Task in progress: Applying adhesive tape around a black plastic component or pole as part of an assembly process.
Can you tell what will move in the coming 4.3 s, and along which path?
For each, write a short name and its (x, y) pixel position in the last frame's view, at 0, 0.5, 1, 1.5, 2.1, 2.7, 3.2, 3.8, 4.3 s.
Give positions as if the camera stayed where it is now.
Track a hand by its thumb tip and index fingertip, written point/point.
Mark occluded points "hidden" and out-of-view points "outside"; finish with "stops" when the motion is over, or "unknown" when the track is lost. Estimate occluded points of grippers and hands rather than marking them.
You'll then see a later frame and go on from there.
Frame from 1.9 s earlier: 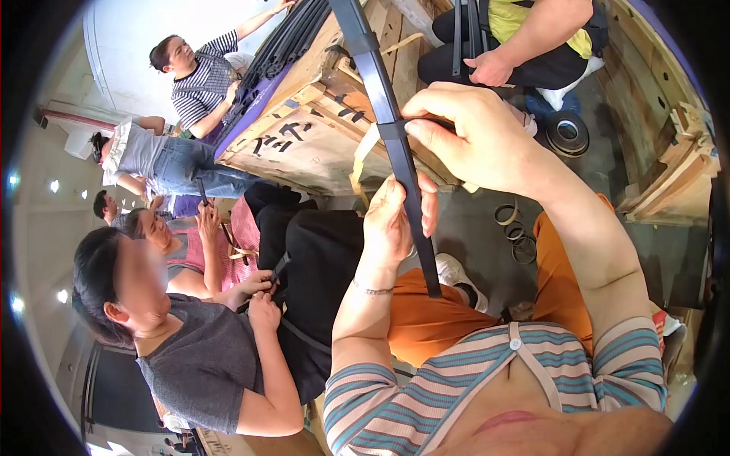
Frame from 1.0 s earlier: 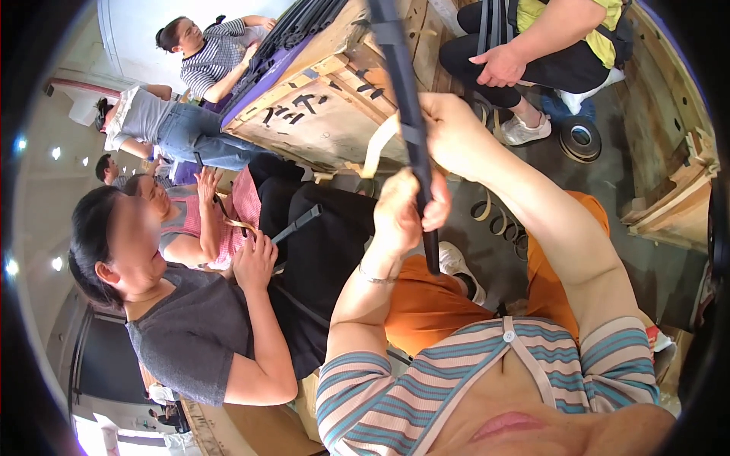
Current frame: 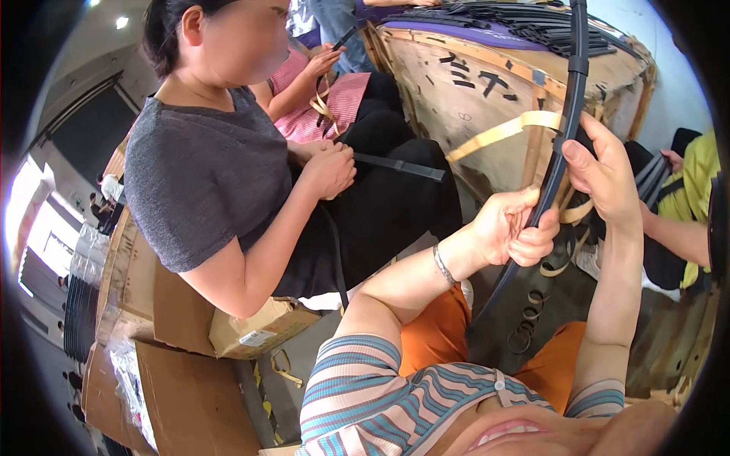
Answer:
long black plastic strip: (569, 120) (591, 126) (572, 108) (550, 112) (600, 149) (602, 159) (595, 150) stops
black adhesive tape with yellow backing: (576, 212) (589, 212) (603, 180) (582, 212) (597, 245) (586, 226) (587, 252) stops
left hand: (534, 194)/(537, 223) (546, 179)/(562, 227) (568, 198)/(568, 208) (559, 190)/(556, 197) (584, 224)/(577, 226) (566, 206)/(565, 226) (562, 199)/(561, 217) stops
right hand: (568, 139)/(552, 111) (589, 141)/(573, 119) (612, 180)/(597, 180) (573, 223)/(574, 222) (618, 196)/(606, 202) (608, 178)/(598, 177) (590, 191)/(580, 195) (584, 194)/(578, 202) (584, 194)/(575, 199)

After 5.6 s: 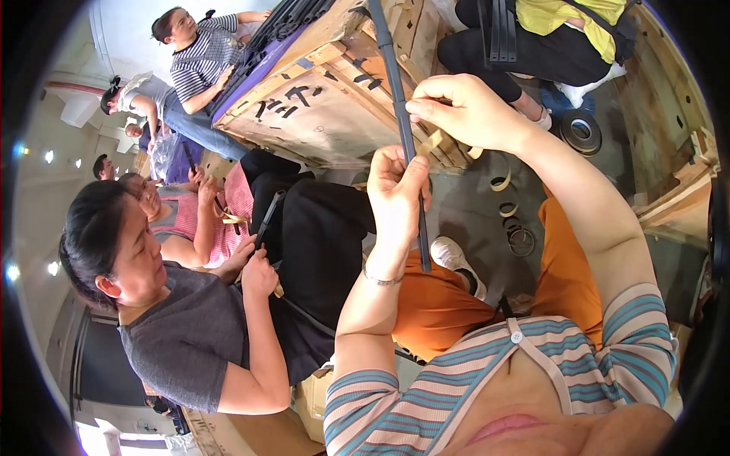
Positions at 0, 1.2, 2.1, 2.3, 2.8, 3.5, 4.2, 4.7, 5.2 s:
long black plastic strip: (390, 63) (333, 73) (334, 76) (346, 76) (314, 91) (363, 79) (367, 69) (380, 67) (449, 8)
black adhesive tape with yellow backing: (474, 152) (446, 139) (444, 139) (442, 142) (463, 154) (474, 187) (459, 178) (473, 182) (508, 128)
left hand: (420, 155)/(411, 158) (368, 163)/(396, 165) (348, 167)/(396, 182) (354, 171)/(399, 198) (344, 171)/(390, 169) (372, 170)/(421, 175) (376, 158)/(409, 185) (387, 162)/(410, 202) (448, 188)/(455, 201)
right hand: (412, 109)/(420, 114) (429, 119)/(441, 121) (426, 121)/(437, 126) (417, 128)/(426, 133) (430, 110)/(450, 103) (412, 142)/(413, 140) (396, 107)/(382, 132) (407, 127)/(395, 148) (460, 61)/(435, 62)

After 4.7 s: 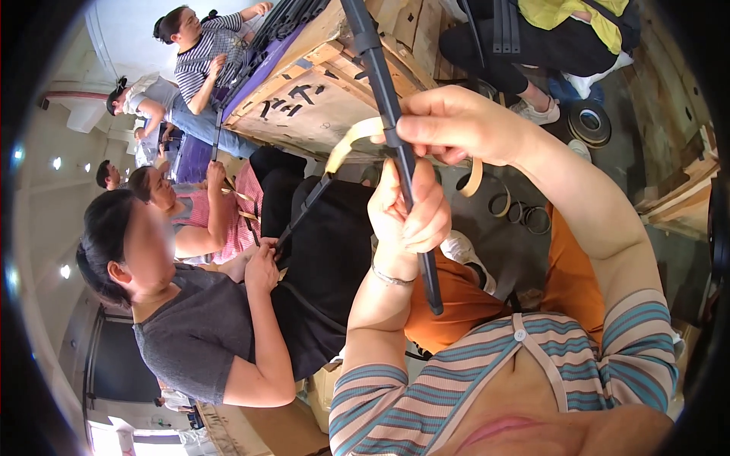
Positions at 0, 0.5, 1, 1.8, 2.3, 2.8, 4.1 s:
long black plastic strip: (374, 63) outside (302, 23) (341, 45) (367, 39) (374, 39) (375, 42)
black adhesive tape with yellow backing: (473, 177) (511, 120) (483, 185) (482, 170) stops
left hand: (386, 158)/(409, 198) (451, 182)/(459, 195) (396, 139)/(406, 146) (380, 144)/(415, 150) (386, 150)/(426, 157) (390, 150)/(427, 160) (396, 153)/(430, 167)
right hand: (404, 122)/(393, 144) (457, 52)/(433, 55) (427, 148)/(430, 154) (413, 109)/(417, 115) (413, 116)/(415, 119) (411, 118)/(416, 118) (413, 115)/(421, 123)

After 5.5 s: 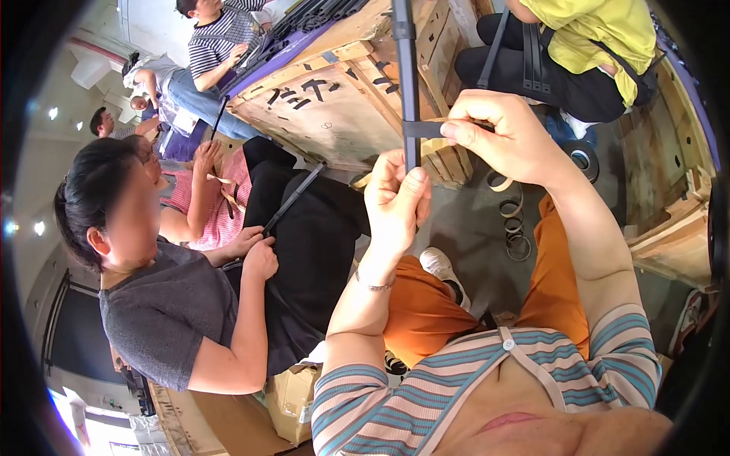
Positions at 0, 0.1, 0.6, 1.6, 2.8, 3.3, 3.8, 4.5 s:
long black plastic strip: (405, 36) (384, 35) (357, 43) (347, 60) (403, 76) (385, 75) (388, 76) (380, 79)
black adhesive tape with yellow backing: (447, 128) (455, 131) (462, 122) (456, 144) (457, 157) (457, 160) (446, 176) (369, 138)
left hand: (421, 168)/(420, 161) (404, 164)/(414, 160) (387, 162)/(418, 161) (381, 216)/(388, 227) (406, 165)/(430, 182) (384, 162)/(422, 186) (393, 164)/(431, 196) (391, 142)/(423, 190)
right hand: (449, 130)/(461, 138) (458, 125)/(469, 135) (465, 112)/(476, 122) (462, 145)/(475, 148) (436, 161)/(445, 158) (431, 175)/(442, 169) (438, 142)/(437, 145) (361, 113)/(361, 92)

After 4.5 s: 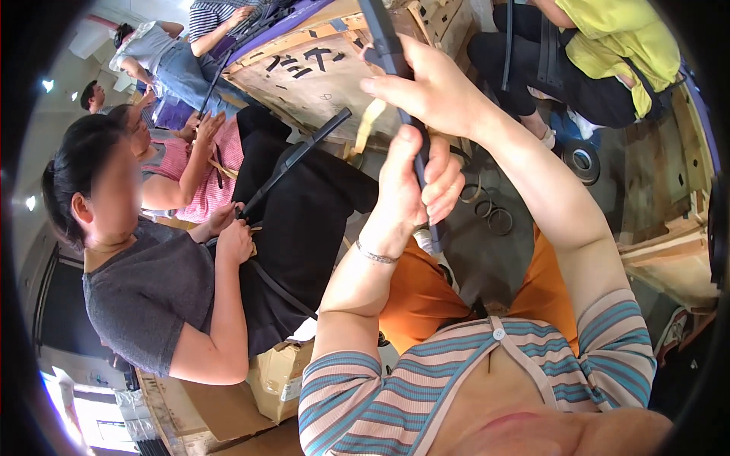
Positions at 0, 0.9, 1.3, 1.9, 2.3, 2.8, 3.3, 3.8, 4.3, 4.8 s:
long black plastic strip: (390, 51) (327, 20) outside hidden hidden hidden hidden hidden hidden hidden
long black plastic strip: hidden hidden hidden hidden hidden outside outside (350, 31) (366, 52) (384, 65)
black adhesive tape with yellow backing: (372, 114) (483, 86) (506, 70) (508, 6) (512, 8) (506, 13) (477, 36) (497, 61) (511, 143) (481, 137)
left hand: (396, 119)/(427, 175) (393, 60)/(391, 75) outside/(337, 7) outside/(284, 7) outside outside (328, 7)/(336, 14) (367, 45)/(371, 47) (425, 57)/(437, 53) (445, 78)/(434, 93)
right hand: (366, 86)/(367, 64) (452, 20)/(438, 5) (478, 5)/outside outside outside outside (472, 19)/(445, 1) (489, 35)/(458, 1) (478, 73)/(437, 18) (448, 41)/(462, 34)

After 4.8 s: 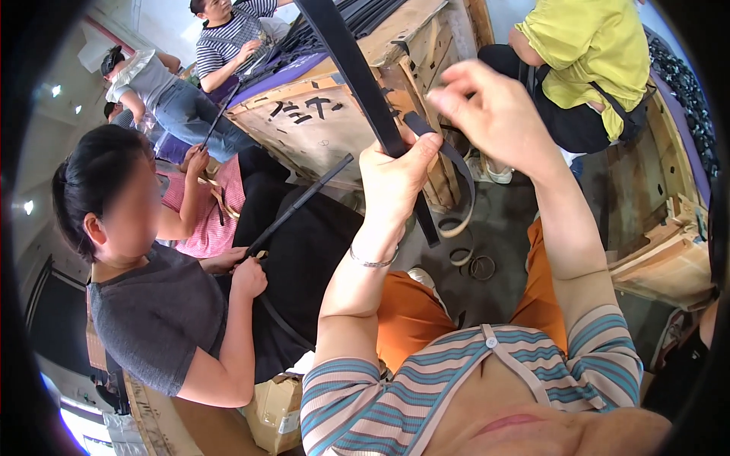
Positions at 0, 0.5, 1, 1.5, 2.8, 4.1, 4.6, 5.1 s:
long black plastic strip: (382, 123) (371, 137) (409, 139) (429, 147) (442, 146) (420, 136) (415, 149) (404, 154)
black adhesive tape with yellow backing: (463, 182) (503, 194) (501, 194) (498, 183) (494, 169) (487, 178) (488, 193) (477, 171)
left hand: (432, 134)/(423, 147) (419, 150)/(417, 155) (449, 163)/(444, 162) (414, 145)/(446, 168) (427, 153)/(459, 181) (422, 145)/(435, 145) (403, 154)/(431, 162) (392, 151)/(409, 157)
right hand: (434, 104)/(446, 93) (448, 150)/(443, 155) (462, 140)/(459, 159) (469, 114)/(472, 126) (455, 110)/(471, 116) (455, 112)/(462, 116) (450, 125)/(457, 131) (449, 135)/(460, 140)

